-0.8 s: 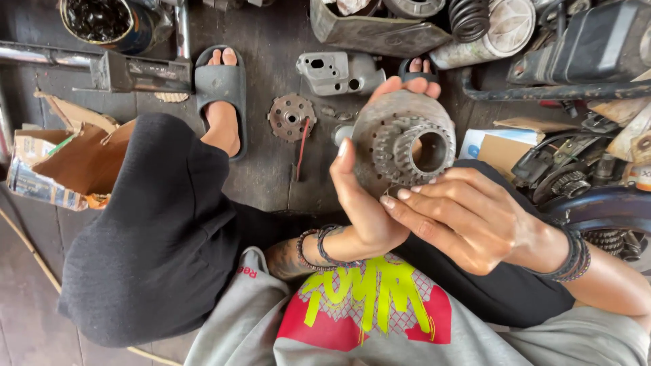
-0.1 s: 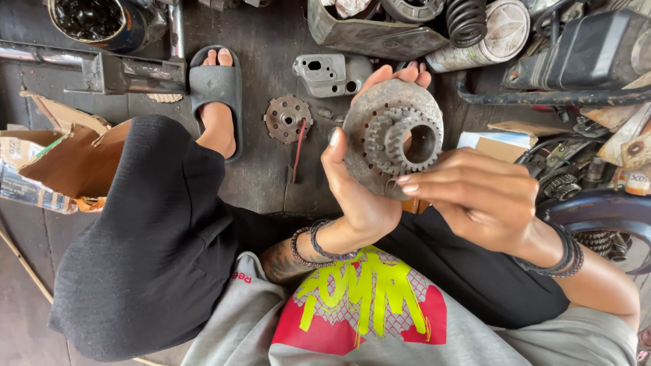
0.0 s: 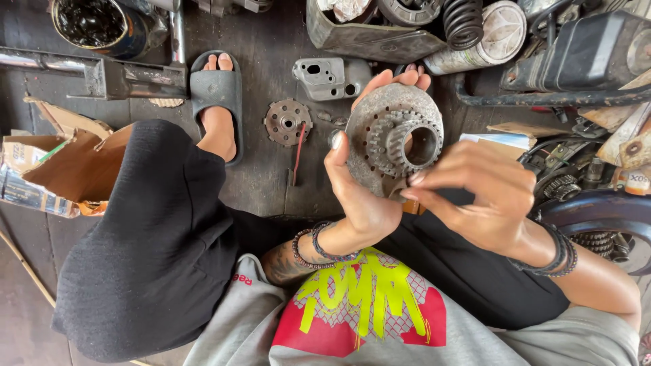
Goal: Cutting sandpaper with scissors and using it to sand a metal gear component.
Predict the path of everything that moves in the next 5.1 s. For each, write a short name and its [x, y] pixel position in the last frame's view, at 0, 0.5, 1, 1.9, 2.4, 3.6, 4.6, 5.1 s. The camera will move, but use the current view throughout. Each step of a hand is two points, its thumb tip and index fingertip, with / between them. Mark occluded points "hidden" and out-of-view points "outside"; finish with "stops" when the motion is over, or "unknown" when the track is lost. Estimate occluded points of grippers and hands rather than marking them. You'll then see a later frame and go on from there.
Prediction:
metal gear with perforated disc: [395, 138] [436, 133] [502, 95] [499, 124] [491, 129] [505, 135] [494, 139] [493, 133]
small brown sandpaper piece: [394, 187] [405, 188] [456, 157] [443, 149] [438, 139] [447, 160] [439, 154] [434, 149]
left hand: [343, 140]/[388, 74] [402, 134]/[454, 63] [457, 146]/[460, 123] [447, 133]/[437, 138] [438, 130]/[428, 145] [448, 140]/[432, 155] [440, 131]/[413, 160] [435, 127]/[417, 149]
right hand: [414, 187]/[424, 178] [420, 179]/[447, 112] [478, 172]/[542, 85] [500, 155]/[542, 98] [491, 163]/[536, 109] [505, 173]/[544, 110] [490, 175]/[534, 114] [489, 169]/[530, 110]

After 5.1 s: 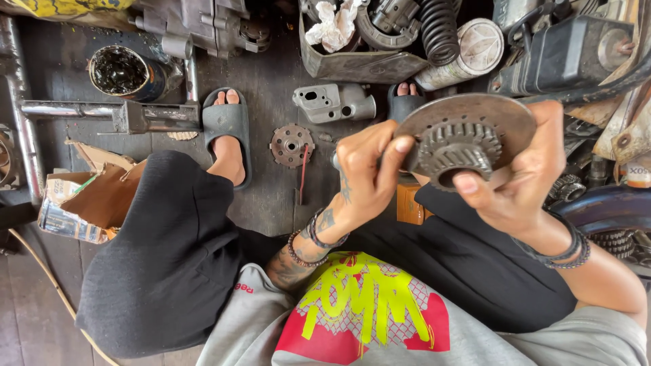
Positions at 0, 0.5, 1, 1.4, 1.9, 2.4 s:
metal gear with perforated disc: [463, 140] [457, 132] [466, 114] [438, 114] [442, 108] [408, 126]
small brown sandpaper piece: [409, 159] [382, 155] [362, 152] [380, 153] [363, 137] [273, 113]
left hand: [407, 139]/[394, 160] [408, 141]/[391, 163] [351, 104]/[389, 96] [333, 108]/[384, 77] [306, 92]/[371, 49] [241, 97]/[260, 75]
right hand: [462, 173]/[495, 117] [468, 156]/[491, 117] [488, 129]/[499, 106] [446, 134]/[464, 98] [467, 109]/[456, 90] [404, 134]/[418, 115]

